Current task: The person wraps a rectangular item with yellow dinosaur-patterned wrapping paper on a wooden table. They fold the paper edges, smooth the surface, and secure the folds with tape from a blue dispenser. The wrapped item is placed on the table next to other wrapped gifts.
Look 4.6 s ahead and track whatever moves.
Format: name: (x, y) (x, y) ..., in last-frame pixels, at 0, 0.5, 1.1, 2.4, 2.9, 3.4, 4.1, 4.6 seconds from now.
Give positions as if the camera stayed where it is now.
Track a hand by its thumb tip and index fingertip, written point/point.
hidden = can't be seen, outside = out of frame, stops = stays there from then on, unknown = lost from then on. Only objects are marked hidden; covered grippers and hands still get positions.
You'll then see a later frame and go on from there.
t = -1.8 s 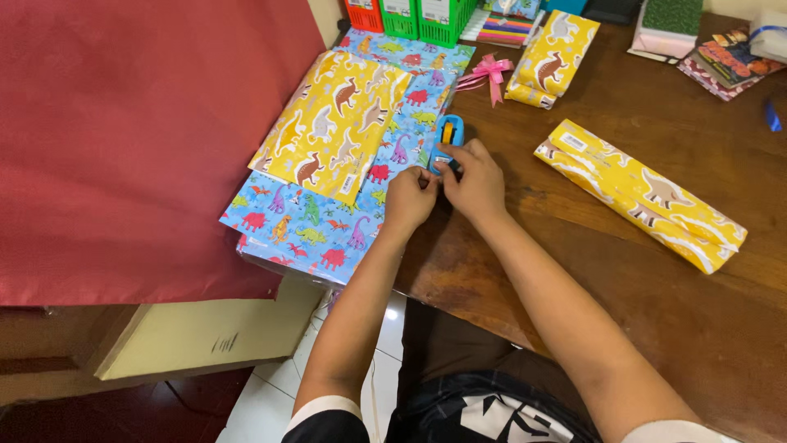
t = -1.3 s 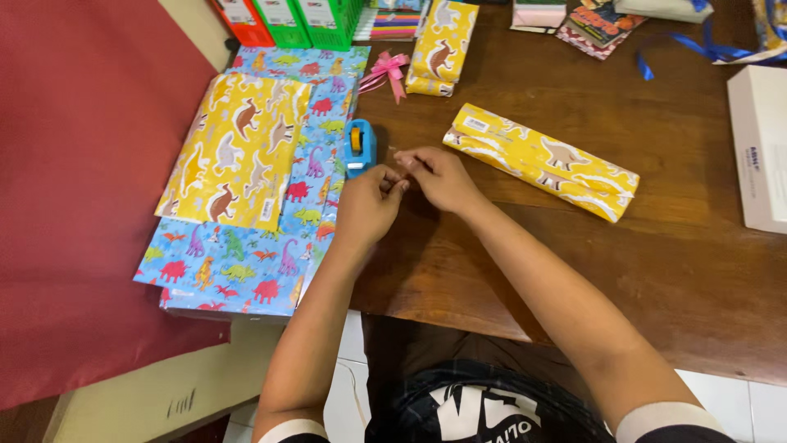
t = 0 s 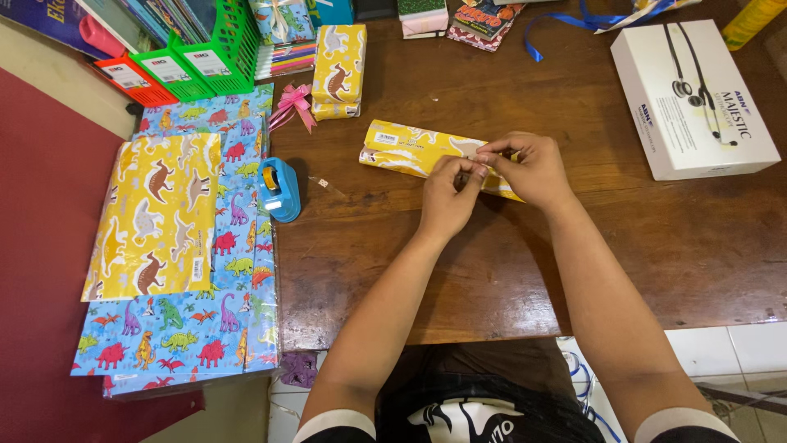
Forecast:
left hand: (484, 168)/(479, 168) (473, 169)/(473, 164) (466, 171)/(439, 170) (466, 171)/(437, 175) (468, 174)/(437, 179) (469, 173)/(442, 180) (469, 185)/(442, 185) (459, 170)/(447, 163)
right hand: (483, 158)/(484, 152) (478, 154)/(478, 148) (471, 157)/(474, 157) (466, 157)/(470, 152) (469, 159)/(486, 139) (476, 151)/(490, 139) (473, 158)/(488, 138) (475, 169)/(465, 158)

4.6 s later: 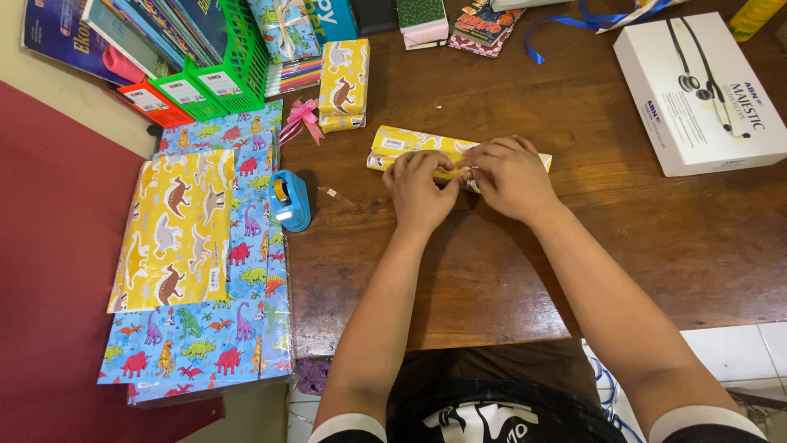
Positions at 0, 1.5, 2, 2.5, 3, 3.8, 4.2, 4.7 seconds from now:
long package in yellow dinosaur paper: (459, 159) (450, 152) (448, 150) stops
left hand: (459, 176)/(446, 171) (461, 181)/(465, 165) (458, 186)/(468, 159) (461, 188)/(457, 151) (456, 183)/(459, 163) stops
right hand: (474, 175)/(464, 164) (480, 178)/(480, 154) (480, 171)/(488, 154) (478, 176)/(474, 153) (478, 172)/(479, 158) (480, 173)/(486, 148) stops

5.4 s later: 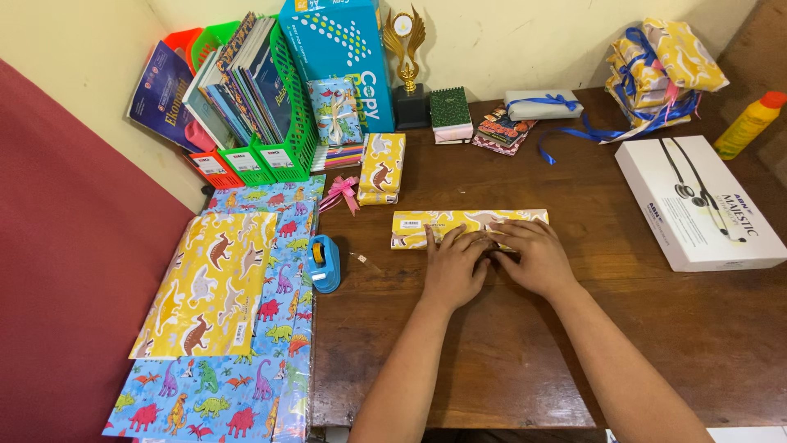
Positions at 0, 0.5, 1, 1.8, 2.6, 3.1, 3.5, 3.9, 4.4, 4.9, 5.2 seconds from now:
left hand: (485, 263)/(488, 242) (483, 262)/(485, 243) (484, 262)/(485, 244) (486, 264)/(487, 241) (475, 251)/(459, 230) (456, 240)/(447, 229) (337, 276)/(323, 265) (304, 273)/(295, 279) (303, 266)/(307, 274) (299, 285)/(301, 290) (307, 296)/(303, 304)
right hand: (498, 254)/(491, 234) (497, 253)/(491, 238) (497, 250)/(495, 241) (499, 251)/(491, 235) (491, 257)/(488, 224) (486, 260)/(484, 231) (418, 299)/(409, 271) (320, 290)/(307, 257) (312, 286)/(298, 260) (313, 284)/(295, 263) (300, 288)/(295, 273)

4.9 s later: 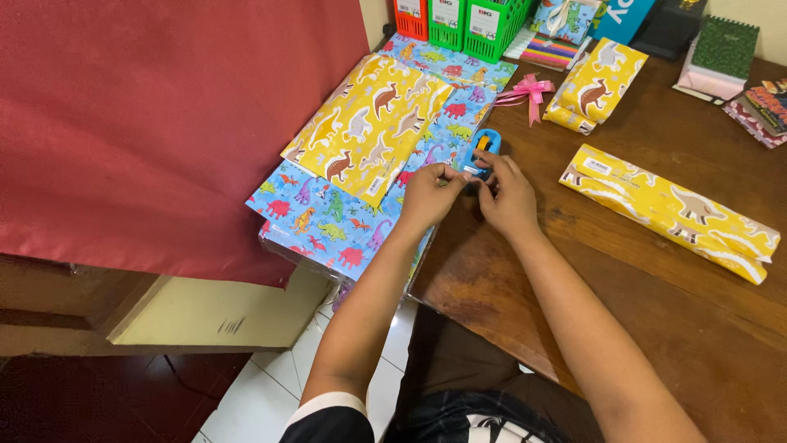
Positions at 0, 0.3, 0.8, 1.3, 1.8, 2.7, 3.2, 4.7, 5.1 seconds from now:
piece of clear tape: (467, 176) (463, 187) (464, 189) (468, 198) (677, 228) (698, 249) (702, 251) (713, 258) (715, 259)
left hand: (464, 178)/(461, 183) (463, 192)/(453, 197) (465, 197)/(456, 200) (469, 206)/(461, 206) (669, 237)/(659, 232) (698, 245)/(688, 247) (696, 253)/(686, 253) (703, 263)/(693, 258) (705, 264)/(694, 258)
right hand: (480, 184)/(477, 154) (466, 182)/(470, 164) (472, 185)/(472, 163) (494, 198)/(475, 175) (692, 223)/(693, 209) (691, 275)/(705, 270) (713, 266)/(717, 251) (717, 272)/(726, 262) (724, 261)/(728, 256)

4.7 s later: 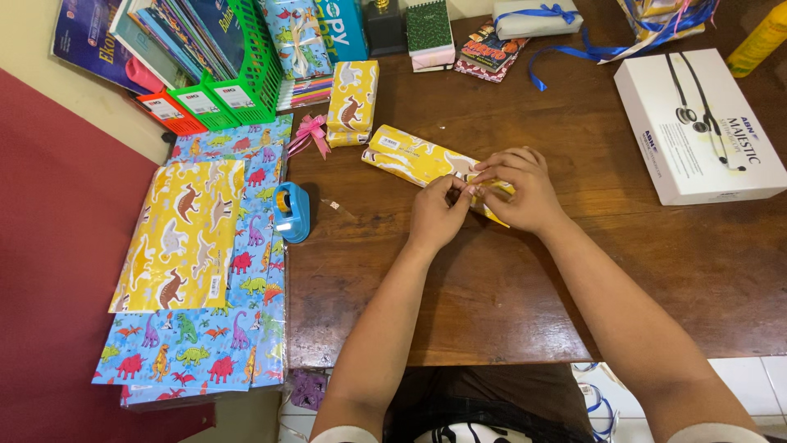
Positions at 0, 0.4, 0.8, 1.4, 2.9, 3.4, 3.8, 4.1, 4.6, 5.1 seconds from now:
long package in yellow dinosaur paper: (445, 171) (442, 172) (442, 172) (443, 173) (457, 177) (457, 175) (458, 174) (460, 170) (461, 159) (459, 160)
left hand: (471, 190)/(465, 190) (472, 190)/(466, 189) (468, 190)/(455, 190) (467, 192)/(448, 195) (455, 199)/(437, 199) (452, 205)/(444, 199) (446, 203)/(442, 193) (439, 184)/(437, 178) (454, 196)/(443, 170) (453, 200)/(442, 172)
right hand: (480, 192)/(480, 182) (480, 182)/(481, 176) (482, 179)/(484, 176) (477, 179)/(487, 176) (476, 188)/(488, 166) (476, 193)/(478, 181) (468, 205)/(483, 161) (466, 200)/(481, 164) (468, 202)/(479, 162) (477, 194)/(468, 173)

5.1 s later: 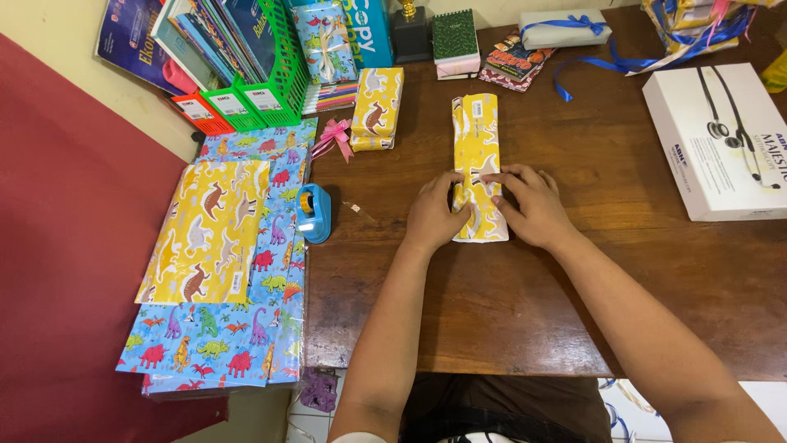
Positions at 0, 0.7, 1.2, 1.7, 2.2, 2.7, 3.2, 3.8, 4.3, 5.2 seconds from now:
left hand: (471, 206)/(461, 178) (471, 207)/(449, 212) (469, 213)/(449, 212) (498, 230)/(488, 224) (499, 224)/(488, 220) (469, 228)/(466, 221) (463, 207)/(444, 211) (453, 197)/(441, 203) (499, 234)/(478, 209) (474, 211)/(472, 204)
right hand: (496, 201)/(488, 180) (493, 204)/(486, 180) (494, 212)/(485, 180) (496, 214)/(485, 178) (495, 213)/(485, 179) (492, 214)/(484, 209) (496, 216)/(477, 211) (499, 224)/(470, 205) (495, 222)/(486, 203) (493, 214)/(493, 202)

